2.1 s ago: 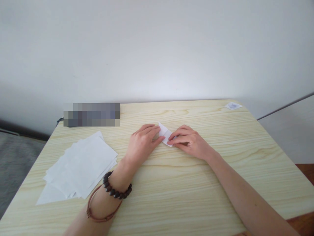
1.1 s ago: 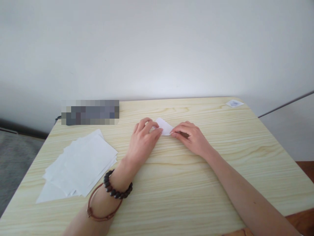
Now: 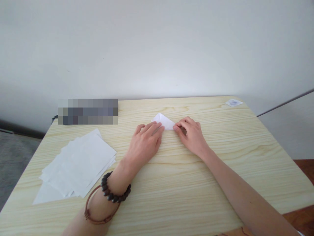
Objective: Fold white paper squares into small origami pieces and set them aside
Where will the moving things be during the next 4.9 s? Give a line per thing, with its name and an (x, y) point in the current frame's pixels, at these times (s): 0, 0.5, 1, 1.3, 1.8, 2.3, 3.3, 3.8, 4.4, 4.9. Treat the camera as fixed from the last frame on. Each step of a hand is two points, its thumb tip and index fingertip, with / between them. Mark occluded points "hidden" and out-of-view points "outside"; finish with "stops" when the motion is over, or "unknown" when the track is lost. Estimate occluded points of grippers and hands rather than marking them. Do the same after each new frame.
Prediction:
right hand: (175, 127)/(174, 129) (174, 126)/(177, 129) (175, 128)/(175, 129) (174, 129)/(176, 130) (174, 128)/(177, 131) (173, 131)/(179, 126) stops

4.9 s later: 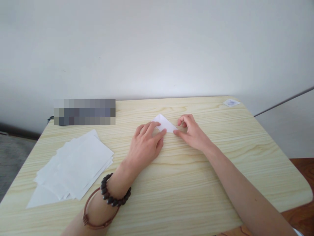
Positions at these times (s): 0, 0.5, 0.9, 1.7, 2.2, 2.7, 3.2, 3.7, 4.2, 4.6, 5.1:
small folded white origami paper: (162, 125) (169, 130) (168, 133) (169, 136) (169, 137) (167, 136) (163, 135) stops
left hand: (162, 137)/(166, 132) (163, 139)/(166, 134) (163, 139)/(163, 135) (163, 138)/(166, 135) (163, 137)/(165, 136) (161, 135)/(164, 135) (156, 134)/(161, 131) (159, 134)/(160, 131) (157, 134)/(162, 129) (157, 134)/(163, 128) (155, 135)/(164, 128)
right hand: (176, 131)/(178, 126) (173, 131)/(178, 125) (173, 131)/(176, 124) (174, 128)/(172, 123) (175, 127)/(173, 126) (174, 128)/(172, 128) (173, 135)/(165, 131) (173, 132)/(166, 131) (173, 135)/(164, 131) (173, 135)/(164, 132) (171, 135)/(163, 130)

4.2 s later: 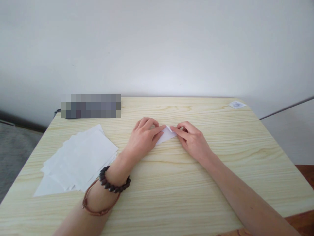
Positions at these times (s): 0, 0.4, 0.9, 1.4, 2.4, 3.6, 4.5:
left hand: (162, 132)/(166, 127) (161, 132)/(167, 126) (159, 132)/(168, 126) (163, 136)/(168, 128) (163, 136)/(166, 129) (163, 135)/(167, 128) (168, 133)/(166, 129)
right hand: (177, 133)/(168, 130) (177, 133)/(168, 130) (175, 134)/(167, 129) (175, 131)/(174, 132) (179, 133)/(169, 133) (182, 135)/(172, 136) (181, 133)/(173, 135)

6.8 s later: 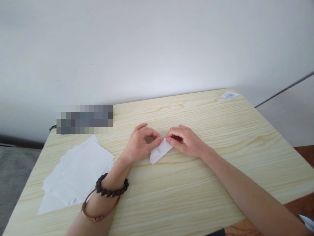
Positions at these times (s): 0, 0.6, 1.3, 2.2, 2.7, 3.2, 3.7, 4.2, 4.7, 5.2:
small folded white origami paper: (162, 149) (164, 138) (167, 145) (171, 144) (168, 134) (167, 132) (167, 133) (165, 130) (166, 129) (167, 129)
left hand: (162, 138)/(159, 142) (158, 137)/(158, 144) (156, 142)/(156, 150) (163, 145)/(166, 141) (163, 141)/(164, 138) (162, 141)/(164, 135) (161, 139)/(163, 137) (156, 135)/(159, 134) (159, 137)/(163, 133) (159, 138)/(165, 137)
right hand: (167, 140)/(170, 144) (173, 131)/(174, 136) (170, 137)/(171, 143) (169, 136)/(172, 138) (174, 136)/(170, 131) (173, 136)/(169, 131) (173, 137)/(169, 131) (173, 136)/(169, 133) (175, 131)/(171, 134) (177, 130)/(172, 131)

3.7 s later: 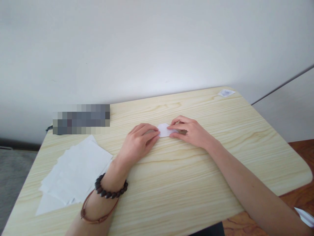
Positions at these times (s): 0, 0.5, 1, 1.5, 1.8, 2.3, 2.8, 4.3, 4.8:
right hand: (171, 136)/(167, 130) (171, 134)/(167, 131) (172, 130)/(168, 132) (174, 128)/(170, 130) (174, 128)/(171, 129) (173, 129)/(170, 131) (172, 132)/(168, 132) (169, 130)/(168, 130) (165, 133)/(165, 134)

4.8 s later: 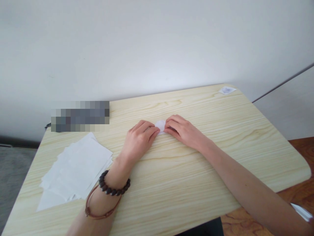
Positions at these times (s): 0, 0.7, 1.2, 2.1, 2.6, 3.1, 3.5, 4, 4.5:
left hand: (158, 132)/(159, 132) (157, 132)/(158, 131) (153, 129)/(155, 129) (150, 127)/(153, 126) (143, 133)/(155, 130) (145, 131)/(152, 129) (152, 131)/(153, 128) (157, 133)/(156, 127) (154, 129)/(156, 128)
right hand: (165, 131)/(165, 131) (169, 127)/(168, 130) (169, 126)/(167, 127) (171, 126)/(166, 127) (178, 126)/(170, 132) (184, 125)/(177, 132) (169, 131)/(165, 125) (169, 126)/(167, 128) (169, 126)/(168, 127)

